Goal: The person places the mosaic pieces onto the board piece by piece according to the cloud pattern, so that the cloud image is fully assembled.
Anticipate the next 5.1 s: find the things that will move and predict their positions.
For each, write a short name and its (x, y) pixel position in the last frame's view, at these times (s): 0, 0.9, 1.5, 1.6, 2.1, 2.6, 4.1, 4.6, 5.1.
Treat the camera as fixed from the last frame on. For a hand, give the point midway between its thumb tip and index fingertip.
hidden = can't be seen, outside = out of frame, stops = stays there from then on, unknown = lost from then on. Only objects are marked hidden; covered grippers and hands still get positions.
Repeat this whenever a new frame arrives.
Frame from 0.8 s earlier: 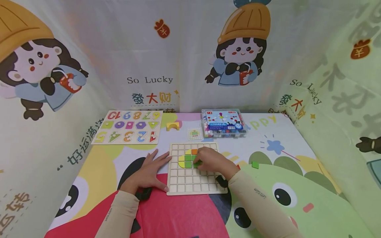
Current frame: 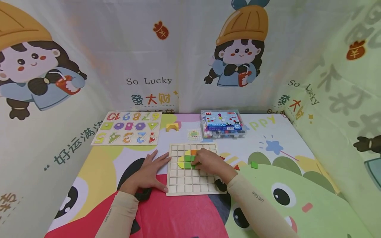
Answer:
green square mosaic tile: (254, 165) (254, 164) (254, 164) (254, 164) (254, 164) (236, 159) (200, 165) stops
right hand: (193, 169) (227, 162) (254, 166) (254, 167) (254, 166) (235, 162) (200, 169) (200, 170) (208, 168)

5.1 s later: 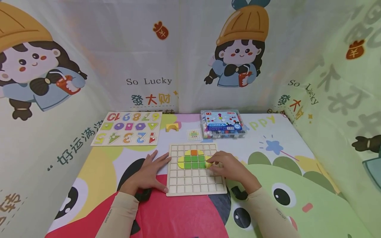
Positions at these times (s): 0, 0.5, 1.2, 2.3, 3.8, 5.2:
red triangle mosaic tile: (222, 158) (222, 158) (226, 162) (222, 164) (188, 174) (189, 174)
right hand: (208, 168) (230, 162) (227, 166) (221, 168) (188, 177) (238, 171)

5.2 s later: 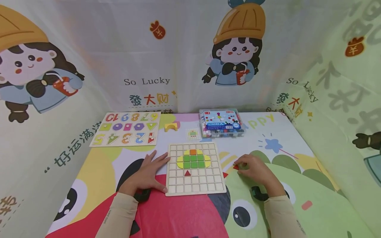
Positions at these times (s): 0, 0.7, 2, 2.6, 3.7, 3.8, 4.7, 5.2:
red triangle mosaic tile: (236, 167) (235, 167) (193, 174) stops
right hand: (237, 170) (236, 170) (193, 178) (195, 180) (223, 177) (223, 176) (227, 174) (227, 174)

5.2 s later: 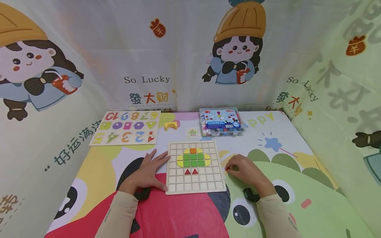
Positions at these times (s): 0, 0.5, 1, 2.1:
red triangle mosaic tile: (228, 168) (206, 168) (201, 172) (201, 172)
right hand: (227, 172) (206, 172) (200, 176) (200, 177)

